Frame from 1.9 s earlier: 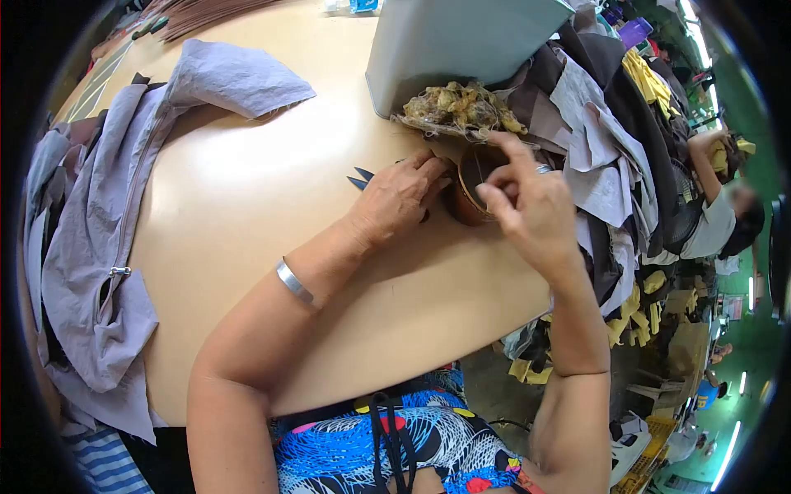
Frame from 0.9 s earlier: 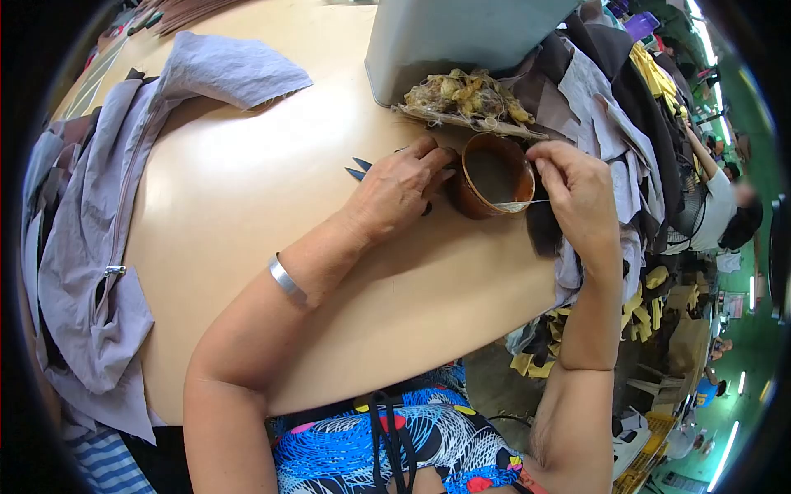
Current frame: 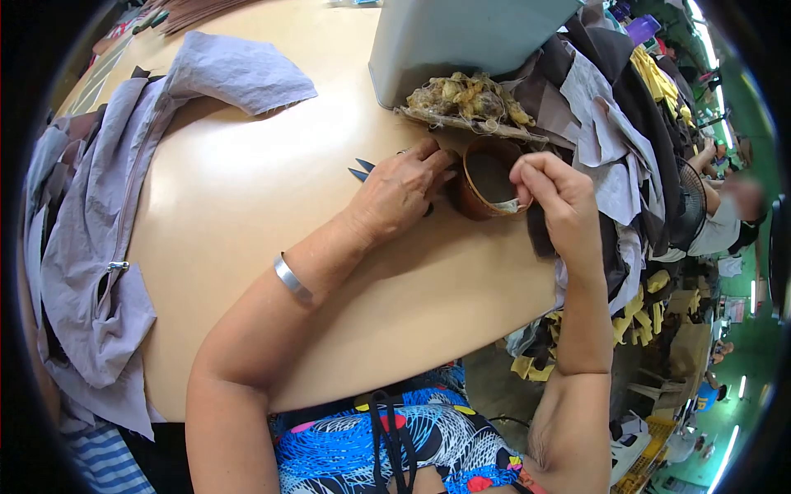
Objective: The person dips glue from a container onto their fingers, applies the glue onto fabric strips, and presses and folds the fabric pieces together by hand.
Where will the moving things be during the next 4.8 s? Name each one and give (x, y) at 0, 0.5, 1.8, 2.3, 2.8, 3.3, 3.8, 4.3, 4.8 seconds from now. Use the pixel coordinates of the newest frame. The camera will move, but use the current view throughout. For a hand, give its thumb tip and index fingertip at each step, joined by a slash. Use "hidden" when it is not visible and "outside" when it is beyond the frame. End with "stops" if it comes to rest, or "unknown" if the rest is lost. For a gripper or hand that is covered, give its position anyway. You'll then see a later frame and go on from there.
yellowish wad of dried glue: hidden (507, 205) (509, 184) (517, 197) (514, 198) (500, 173) (539, 176) (521, 170) (518, 167)
right hand: (522, 174)/(516, 184) (512, 207)/(511, 198) (539, 154)/(531, 163) (535, 173)/(526, 171) (540, 192)/(537, 177) (514, 157)/(504, 161) (597, 147)/(588, 151) (539, 144)/(542, 135) (544, 156)/(548, 156)

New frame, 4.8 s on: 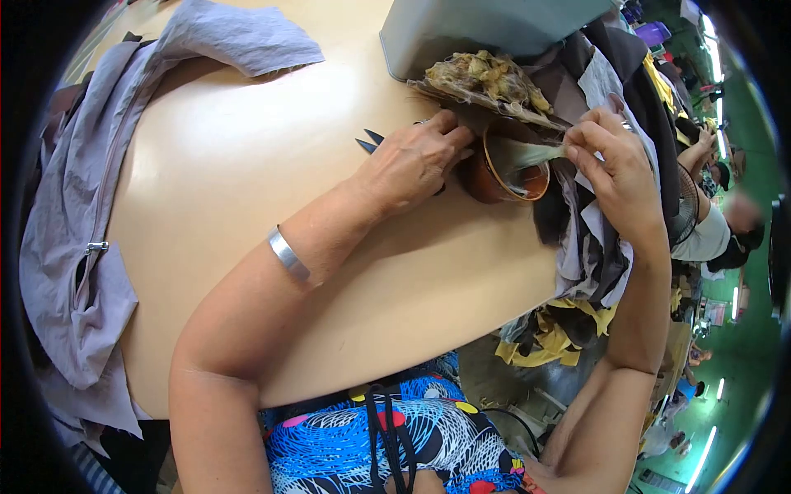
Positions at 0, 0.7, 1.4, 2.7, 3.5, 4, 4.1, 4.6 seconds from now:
yellowish wad of dried glue: (541, 153) (631, 125) (528, 70) (527, 85) stops
right hand: (570, 146)/(573, 147) (652, 116)/(650, 115) (550, 82)/(538, 66) (564, 138)/(545, 104) (552, 201)/(532, 180) (573, 201)/(554, 181) (575, 164)/(569, 142) (547, 119)/(543, 100)

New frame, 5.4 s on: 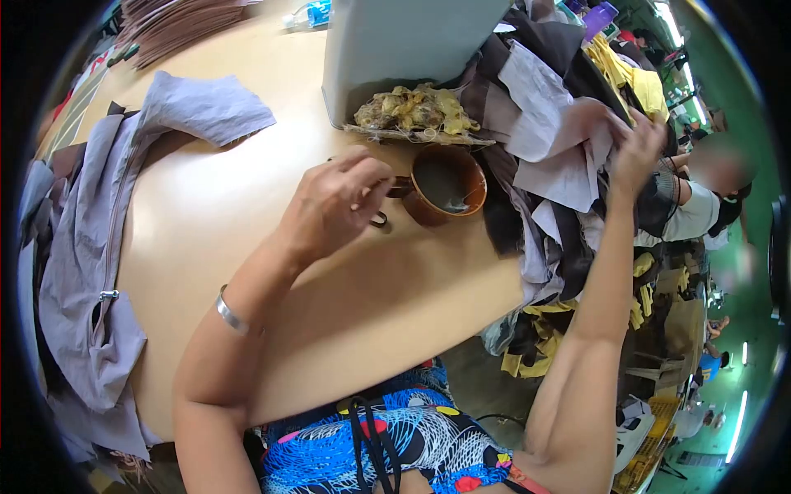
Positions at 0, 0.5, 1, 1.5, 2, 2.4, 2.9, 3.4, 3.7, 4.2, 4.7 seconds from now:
lavender fabric piece with zipper: (96, 220) (96, 220) (96, 220) (96, 220) (85, 235) hidden (38, 304) hidden hidden hidden hidden
dark brown and lavender sewn fabric piece: (575, 123) (558, 151) (554, 366) (202, 375) (206, 332) (212, 331) (209, 331) (209, 336) (205, 340) (241, 344) (271, 346)
left hand: (382, 185)/(386, 175) (561, 262)/(591, 237) (674, 423)/(687, 393) (105, 349)/(110, 331) (104, 232)/(101, 201) unknown
right hand: (644, 119)/(634, 109) (603, 392)/(680, 302) (718, 437)/(748, 342) (292, 372)/(273, 266) (289, 338)/(276, 255) (294, 329)/(291, 247) (286, 326)/(289, 244) (284, 321)/(291, 242) (282, 326)/(280, 250) (352, 366)/(338, 273) (365, 344)/(358, 277)

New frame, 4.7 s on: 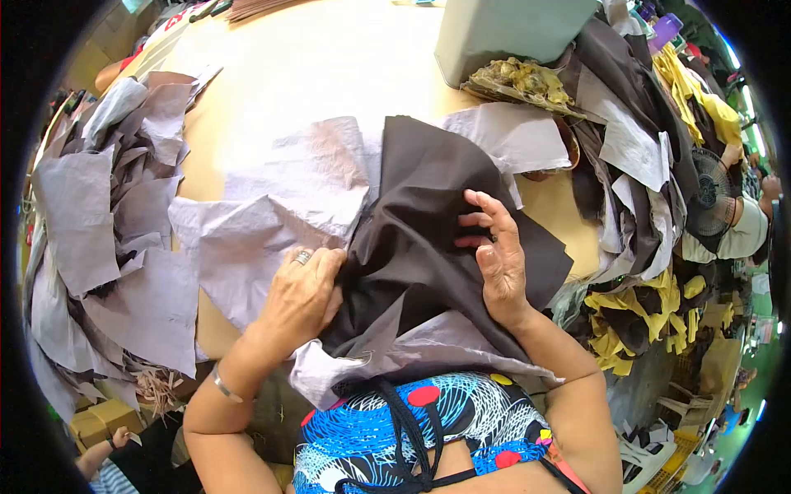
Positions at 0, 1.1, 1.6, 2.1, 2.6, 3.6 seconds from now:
dark brown and lavender sewn fabric piece: (383, 247) (260, 224) (213, 227) (207, 232) (189, 248) (157, 244)
left hand: (333, 282)/(339, 257) (122, 208)/(124, 197) (358, 279)/(369, 194) (257, 246)/(235, 251) (292, 261)/(282, 262) (253, 206)/(234, 178)
right hand: (484, 248)/(479, 194) (428, 148)/(434, 113) (426, 153)/(426, 118) (415, 185)/(401, 131) (406, 174)/(360, 141) (493, 10)/outside

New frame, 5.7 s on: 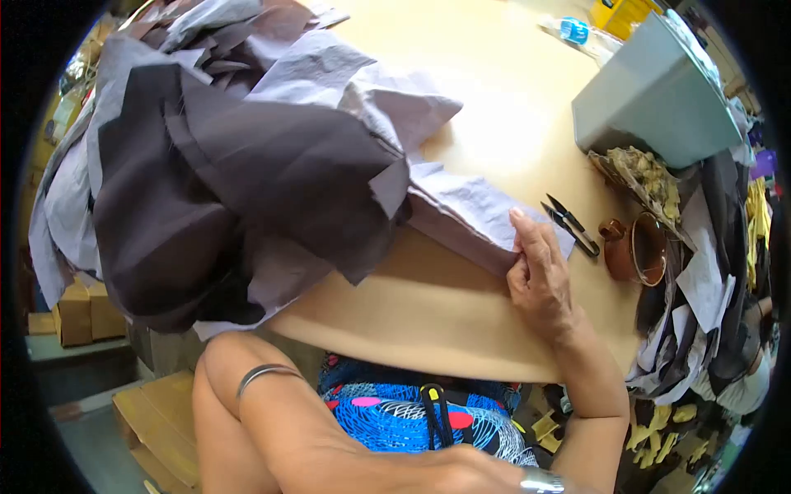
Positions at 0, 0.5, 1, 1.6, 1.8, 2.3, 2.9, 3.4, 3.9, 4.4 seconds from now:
dark brown and lavender sewn fabric piece: hidden (290, 157) (329, 192) (338, 178) (341, 176) (335, 177) (327, 177) (328, 178) (326, 180) (333, 180)

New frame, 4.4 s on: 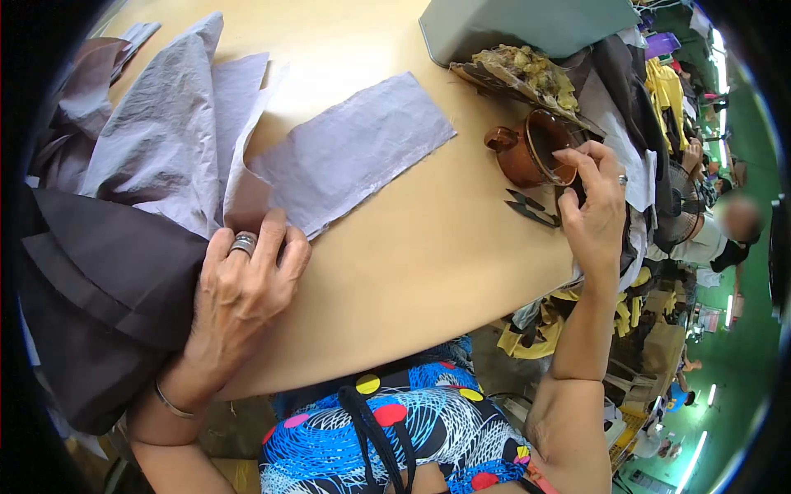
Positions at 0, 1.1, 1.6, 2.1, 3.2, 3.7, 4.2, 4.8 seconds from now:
dark brown and lavender sewn fabric piece: (161, 222) (167, 221) (172, 230) (175, 220) (175, 225) (178, 226) (177, 224) (103, 237)
left hand: (276, 254)/(283, 234) (271, 279)/(280, 241) (266, 304)/(269, 280) (276, 299)/(272, 291) (273, 304)/(267, 282) (269, 303)/(266, 278) (271, 300)/(266, 297) (171, 245)/(182, 226)
right hand: (573, 195)/(561, 158) (405, 218)/(386, 177) (385, 237)/(342, 198) (390, 247)/(351, 223) (446, 240)/(389, 201) (346, 269)/(326, 228) (421, 216)/(397, 177) (448, 212)/(436, 135)

